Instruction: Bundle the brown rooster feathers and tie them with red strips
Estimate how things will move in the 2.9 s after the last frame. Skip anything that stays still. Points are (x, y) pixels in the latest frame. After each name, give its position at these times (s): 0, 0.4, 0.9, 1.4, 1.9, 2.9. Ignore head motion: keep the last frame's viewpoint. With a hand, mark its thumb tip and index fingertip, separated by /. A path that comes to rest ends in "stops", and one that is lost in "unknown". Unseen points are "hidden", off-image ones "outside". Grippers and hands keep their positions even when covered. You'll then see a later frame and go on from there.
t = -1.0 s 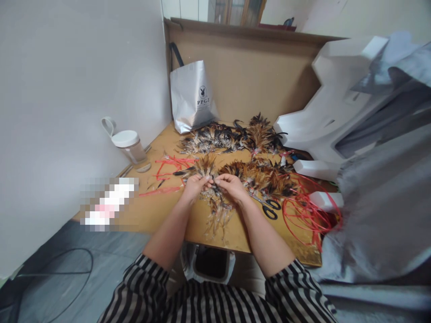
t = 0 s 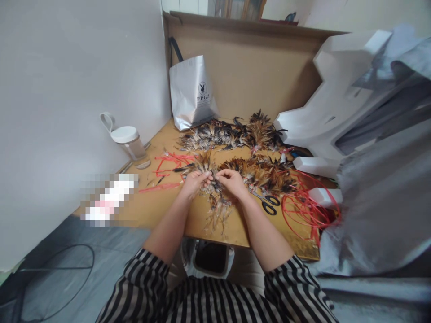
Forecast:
right hand: (217, 177)/(216, 177) (214, 202)/(216, 204) (222, 180)/(221, 181) (222, 178)/(218, 176) (223, 177)/(218, 177) (219, 174)/(219, 176)

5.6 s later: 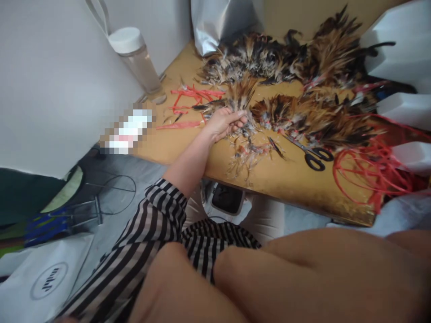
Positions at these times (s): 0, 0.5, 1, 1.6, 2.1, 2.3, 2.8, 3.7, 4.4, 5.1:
bundle of brown rooster feathers: (241, 99) (244, 101) (239, 90) (248, 91) (254, 95) stops
left hand: (246, 111)/(246, 116) (246, 114)/(247, 116) (244, 106)/(243, 109) (250, 111)/(248, 117) (254, 119)/(251, 126) (255, 120)/(251, 126) (256, 116)/(251, 121) (256, 119)/(254, 122) (251, 120)/(251, 124) (251, 120)/(252, 124)

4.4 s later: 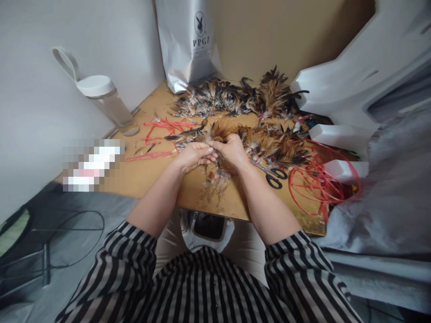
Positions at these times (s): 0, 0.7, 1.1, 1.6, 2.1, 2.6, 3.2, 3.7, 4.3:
bundle of brown rooster feathers: (214, 134) (213, 132) (211, 128) (211, 128) (206, 126) (186, 111) (161, 113) (158, 111) (151, 109)
red plastic strip: (148, 156) (148, 156) (148, 156) (148, 156) (148, 156) (148, 156) (148, 156) (178, 134) (226, 99)
left hand: (214, 151)/(215, 154) (214, 151)/(215, 153) (213, 145)/(216, 148) (213, 142)/(213, 148) (208, 139)/(212, 140) (194, 129)/(199, 130) (172, 126)/(177, 142) (166, 125)/(174, 137) (168, 121)/(172, 122)
right hand: (211, 143)/(213, 145) (209, 142)/(213, 147) (212, 139)/(217, 143) (209, 138)/(214, 142) (210, 143)/(209, 140) (212, 140)/(210, 136) (175, 146)/(175, 144) (179, 140)/(182, 145) (227, 133)/(229, 136)

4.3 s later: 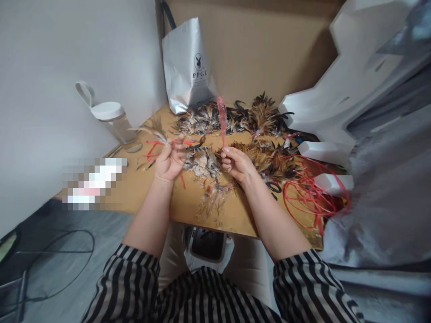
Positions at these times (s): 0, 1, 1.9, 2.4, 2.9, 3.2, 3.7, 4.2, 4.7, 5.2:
bundle of brown rooster feathers: (157, 131) (88, 151) (183, 140) (212, 137) (212, 143) (209, 143) (211, 144) (204, 140) (178, 130) (175, 113)
red plastic strip: (222, 121) (189, 158) (176, 170) (224, 151) (217, 149) (215, 151) (218, 151) (212, 153) (189, 142) (187, 140)
left hand: (171, 141)/(174, 142) (122, 166)/(120, 166) unknown
right hand: (224, 151)/(225, 153) (189, 166)/(192, 172) (186, 175)/(185, 177) (231, 146)/(229, 149) (221, 150)/(219, 152) (218, 151)/(217, 153) (217, 154)/(218, 157) (223, 151)/(224, 153) (246, 146)/(248, 146) (200, 167)/(198, 159)

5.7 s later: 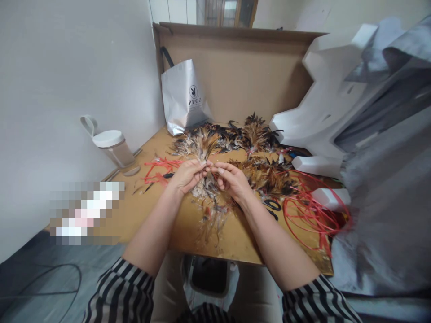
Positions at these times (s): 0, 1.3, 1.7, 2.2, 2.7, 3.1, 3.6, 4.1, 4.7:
bundle of brown rooster feathers: (203, 150) (203, 160) (206, 163) (212, 168) (215, 184) (234, 196) (212, 164) (218, 189) (222, 170)
left hand: (207, 165)/(210, 165) (206, 173)/(209, 173) (208, 174)/(209, 176) (212, 178)/(212, 182) (211, 188)/(212, 193) (226, 200)/(223, 205) (211, 172)/(212, 177) (214, 191)/(212, 198) (215, 177)/(217, 180)
right hand: (219, 170)/(215, 166) (222, 173)/(220, 176) (221, 173)/(219, 176) (222, 173)/(221, 176) (215, 184)/(216, 187) (222, 190)/(224, 191) (213, 178)/(214, 181) (217, 185)/(218, 188) (218, 176)/(219, 179)

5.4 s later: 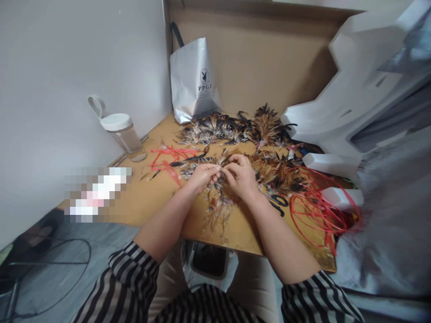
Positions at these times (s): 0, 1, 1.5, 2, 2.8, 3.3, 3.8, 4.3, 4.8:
bundle of brown rooster feathers: (225, 161) (232, 163) (233, 161) (229, 165) (223, 167) (221, 166) (220, 165) (216, 166) (217, 167)
left hand: (222, 168)/(220, 174) (223, 177)/(220, 179) (227, 175)/(226, 179) (224, 168)/(225, 170) (225, 175)/(223, 172) stops
right hand: (225, 170)/(223, 172) (225, 173)/(228, 177) (230, 165)/(234, 169) (226, 169)/(231, 172) (225, 172)/(226, 176) (226, 169)/(225, 170) (229, 172)/(226, 172) (226, 176)/(225, 178) (226, 174)/(225, 176)

